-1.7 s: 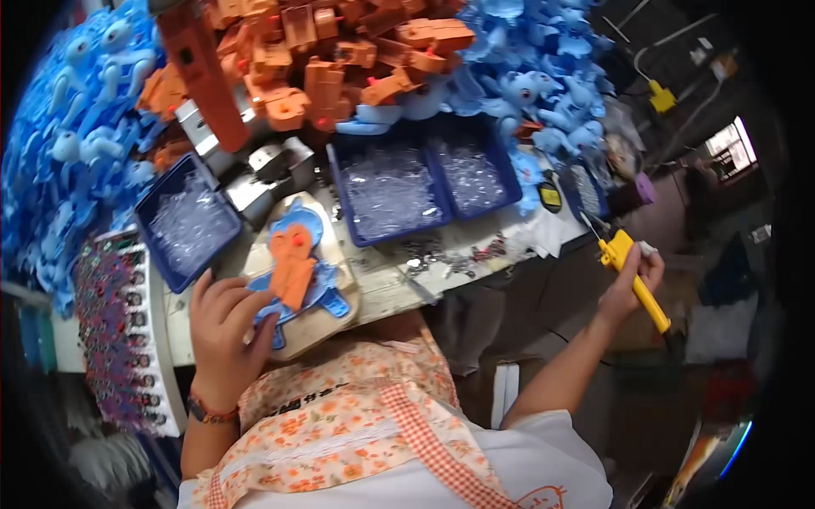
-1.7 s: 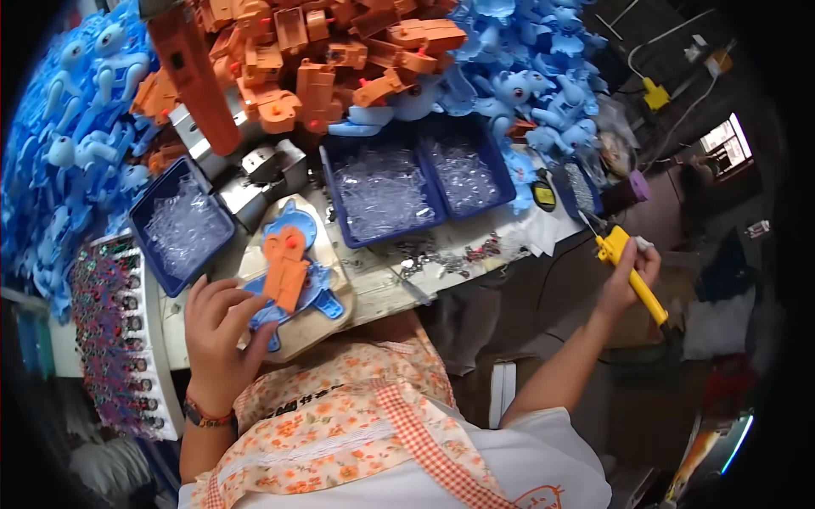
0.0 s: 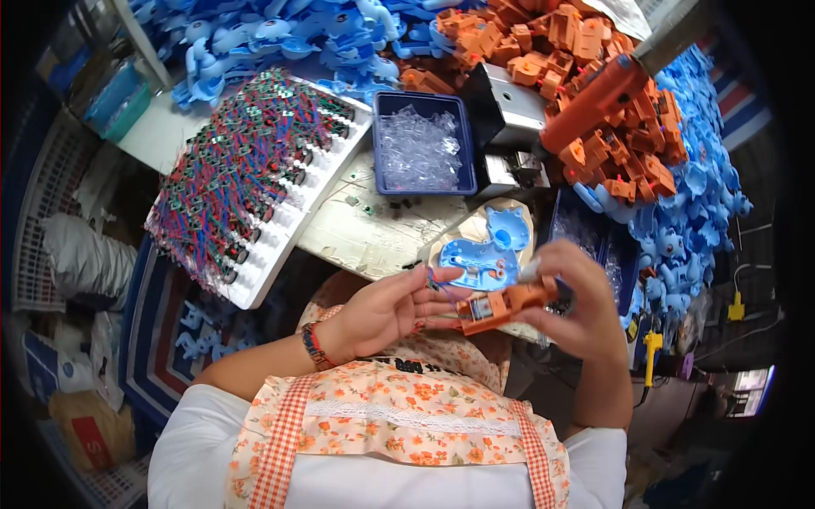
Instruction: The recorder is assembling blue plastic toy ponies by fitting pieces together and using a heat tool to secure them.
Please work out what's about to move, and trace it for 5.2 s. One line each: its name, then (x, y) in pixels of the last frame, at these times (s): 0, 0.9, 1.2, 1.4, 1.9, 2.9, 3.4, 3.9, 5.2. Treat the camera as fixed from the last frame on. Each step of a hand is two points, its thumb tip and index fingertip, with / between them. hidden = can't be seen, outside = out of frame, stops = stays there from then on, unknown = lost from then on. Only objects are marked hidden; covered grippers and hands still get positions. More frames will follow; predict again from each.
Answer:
orange plastic gearbox: (507, 305) (477, 304) (477, 304) (477, 304) (477, 304) (477, 304) (477, 304) (477, 304) (475, 294)
small round speaker with wires: (427, 274) (418, 211) (423, 204) (431, 210) (423, 205) (442, 209) (444, 213) (441, 215) (428, 195)
left hand: (421, 269)/(454, 276) (455, 249)/(466, 240) (453, 238)/(465, 235) (461, 246)/(467, 243) (454, 254)/(453, 249) (461, 265)/(472, 257) (458, 265)/(470, 258) (465, 265)/(475, 253) (470, 236)/(475, 219)
right hand: (517, 313)/(529, 271) (492, 237)/(503, 215) (485, 235)/(491, 221) (491, 244)/(498, 231) (491, 281)/(499, 271) (482, 271)/(476, 261) (483, 269)/(481, 263) (490, 267)/(487, 259) (493, 317)/(486, 303)

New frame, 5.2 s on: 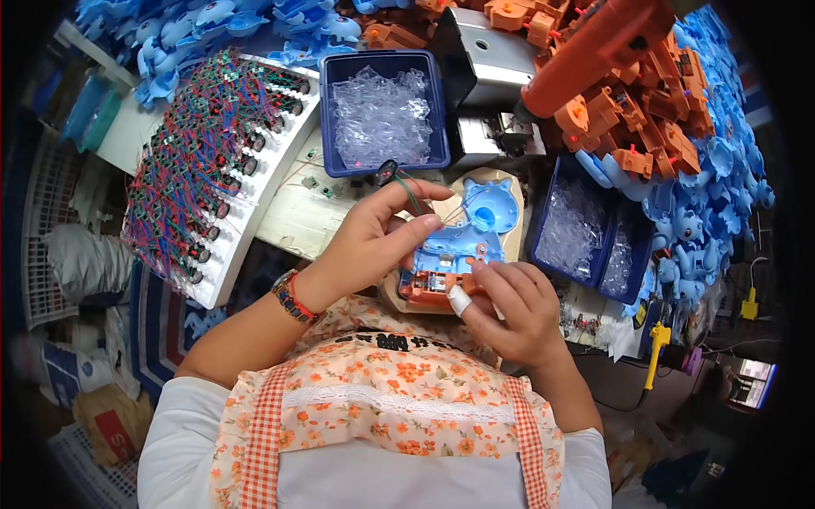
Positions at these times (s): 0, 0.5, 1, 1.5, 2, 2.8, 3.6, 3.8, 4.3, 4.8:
orange plastic gearbox: (443, 288) (450, 282) (461, 259) (457, 257) (455, 259) (460, 254) (483, 254) (474, 255) (466, 255) (466, 255)
small round speaker with wires: (386, 172) (396, 151) (383, 152) (383, 151) (383, 154) (403, 177) (498, 195) (503, 228) (489, 215) (489, 215)
left hand: (437, 220)/(447, 196) (448, 204)/(458, 179) (427, 203)/(437, 160) (427, 205)/(436, 154) (432, 229)/(436, 155) (452, 281)/(459, 172) (463, 249)/(498, 218) (458, 247)/(466, 239) (441, 206)/(447, 209) (433, 235)/(446, 230)
right hand: (470, 310)/(459, 297) (481, 300)/(467, 276) (482, 287)/(461, 263) (481, 288)/(460, 265) (478, 291)/(462, 266) (492, 285)/(510, 261) (466, 292)/(469, 283) (487, 295)/(500, 270) (476, 228)/(477, 184) (511, 223)/(510, 182)

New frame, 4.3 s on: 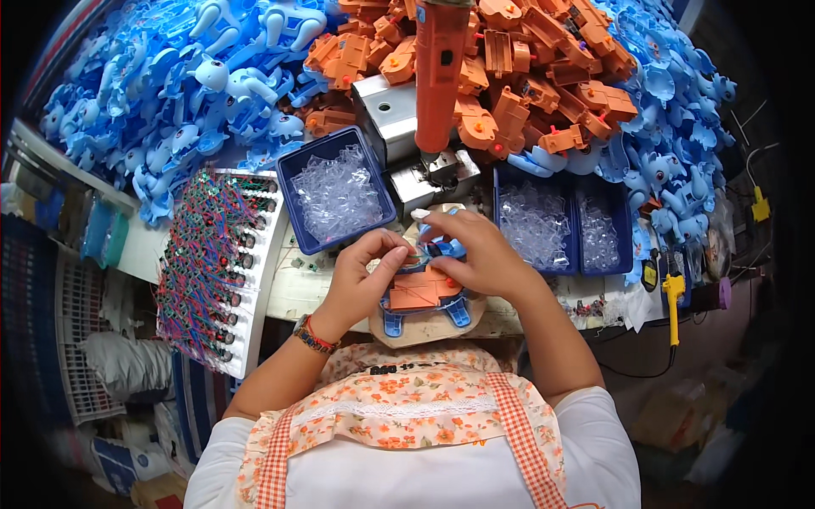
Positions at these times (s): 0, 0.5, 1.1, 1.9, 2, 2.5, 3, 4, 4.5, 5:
left hand: (400, 252)/(408, 252) (398, 277)/(407, 270) (418, 308)/(427, 292) (366, 275)/(372, 263) (365, 276)/(370, 262) (367, 283)/(371, 276) (378, 296)/(376, 297) (395, 300)/(363, 296) (413, 277)/(402, 265) (414, 272)/(413, 274)
right hand: (441, 259)/(427, 222) (465, 245)/(455, 209) (452, 248)/(446, 234) (490, 247)/(475, 236) (515, 225)/(507, 205) (389, 282)/(381, 268) (400, 297)/(396, 288) (448, 284)/(442, 275) (430, 311)/(431, 296) (429, 304)/(431, 290)

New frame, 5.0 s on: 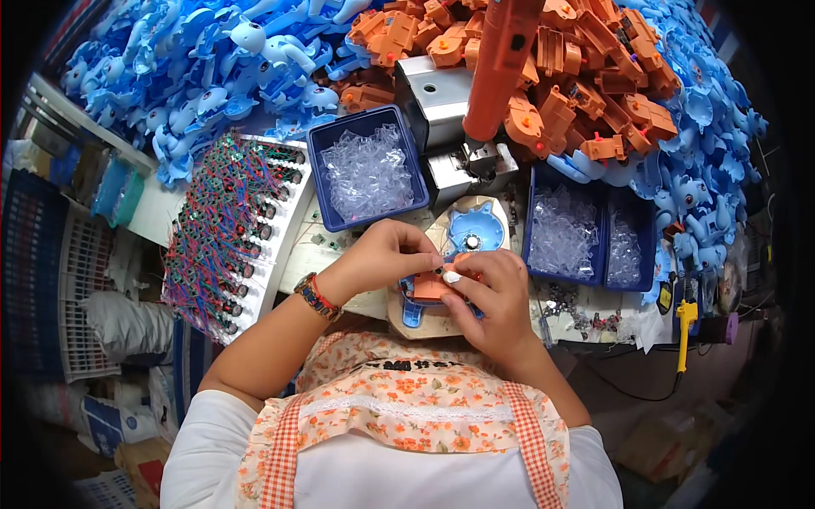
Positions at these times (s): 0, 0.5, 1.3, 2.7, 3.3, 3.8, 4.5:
left hand: (439, 263)/(437, 264) (428, 276)/(434, 266) (437, 285)/(444, 276) (448, 304)/(457, 287) (448, 314)/(465, 296) (444, 315)/(465, 300) (447, 323)/(467, 301)
right hand: (451, 298)/(455, 284) (456, 279)/(463, 275) (481, 297)/(480, 291) (502, 328)/(501, 323) (502, 294)/(497, 282) (513, 292)/(519, 276) (500, 290)/(505, 283)

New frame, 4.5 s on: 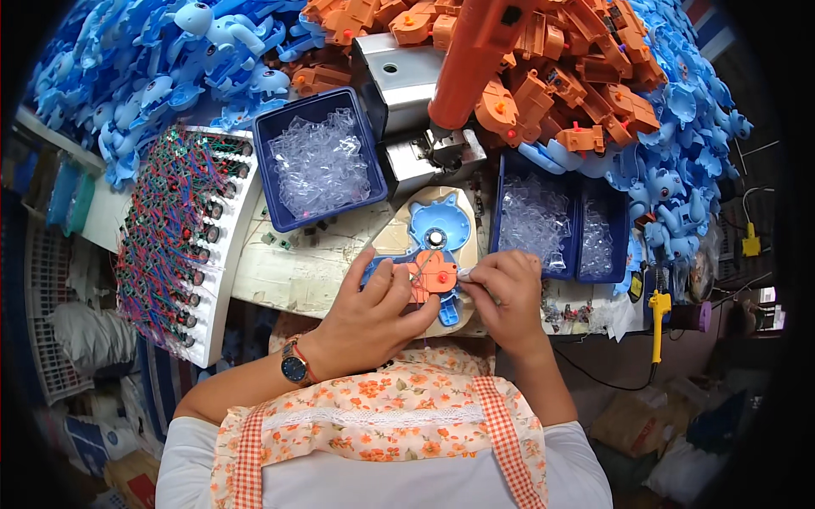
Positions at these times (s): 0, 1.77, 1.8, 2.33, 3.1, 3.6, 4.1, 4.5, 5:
blue pony half shell with eye and legs: hidden hidden hidden hidden hidden hidden (659, 114) (668, 169) (283, 233)
left hand: (413, 323)/(433, 299) (409, 307)/(416, 292) (409, 308)/(416, 291) (411, 308)/(419, 293) (411, 307)/(420, 294) (388, 316)/(413, 285) (381, 321)/(400, 283) (384, 304)/(390, 232) (268, 247)/(300, 236)
right hand: (468, 286)/(473, 279) (606, 246)/(609, 228) (592, 252)/(595, 233) (471, 306)/(478, 291) (476, 305)/(474, 292) (551, 239)/(556, 226) (676, 113)/(681, 116) (733, 161)/(734, 146) (475, 294)/(467, 282)

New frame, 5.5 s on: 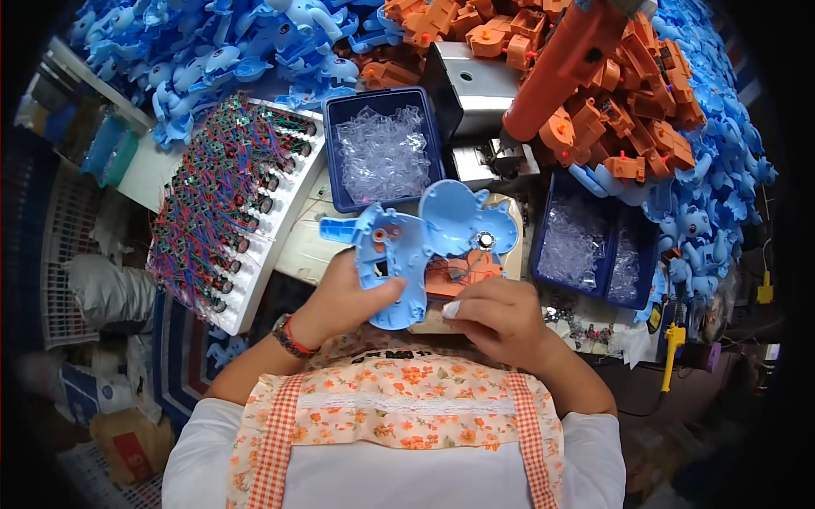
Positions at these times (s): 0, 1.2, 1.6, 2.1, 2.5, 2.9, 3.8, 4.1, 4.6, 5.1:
blue pony half shell with eye and legs: (402, 248) (409, 251) (433, 242) (453, 244) (458, 251) (468, 260) (463, 264) (462, 265) (465, 259) (473, 261)
left hand: (398, 281)/(403, 255) (413, 294)/(411, 248) (415, 278)/(413, 242) (420, 254)/(426, 238) (438, 310)/(439, 293) (392, 312)/(406, 297) (404, 299)/(419, 256) (404, 300)/(419, 260) (404, 301)/(423, 257) (473, 245)/(481, 211)
right hand: (448, 326)/(447, 318) (425, 292)/(426, 286) (459, 286)/(462, 278) (476, 258)/(468, 223) (496, 272)/(491, 251) (501, 297)/(503, 293) (461, 339)/(490, 276) (457, 335)/(487, 277) (457, 327)/(485, 272) (467, 322)/(488, 279)

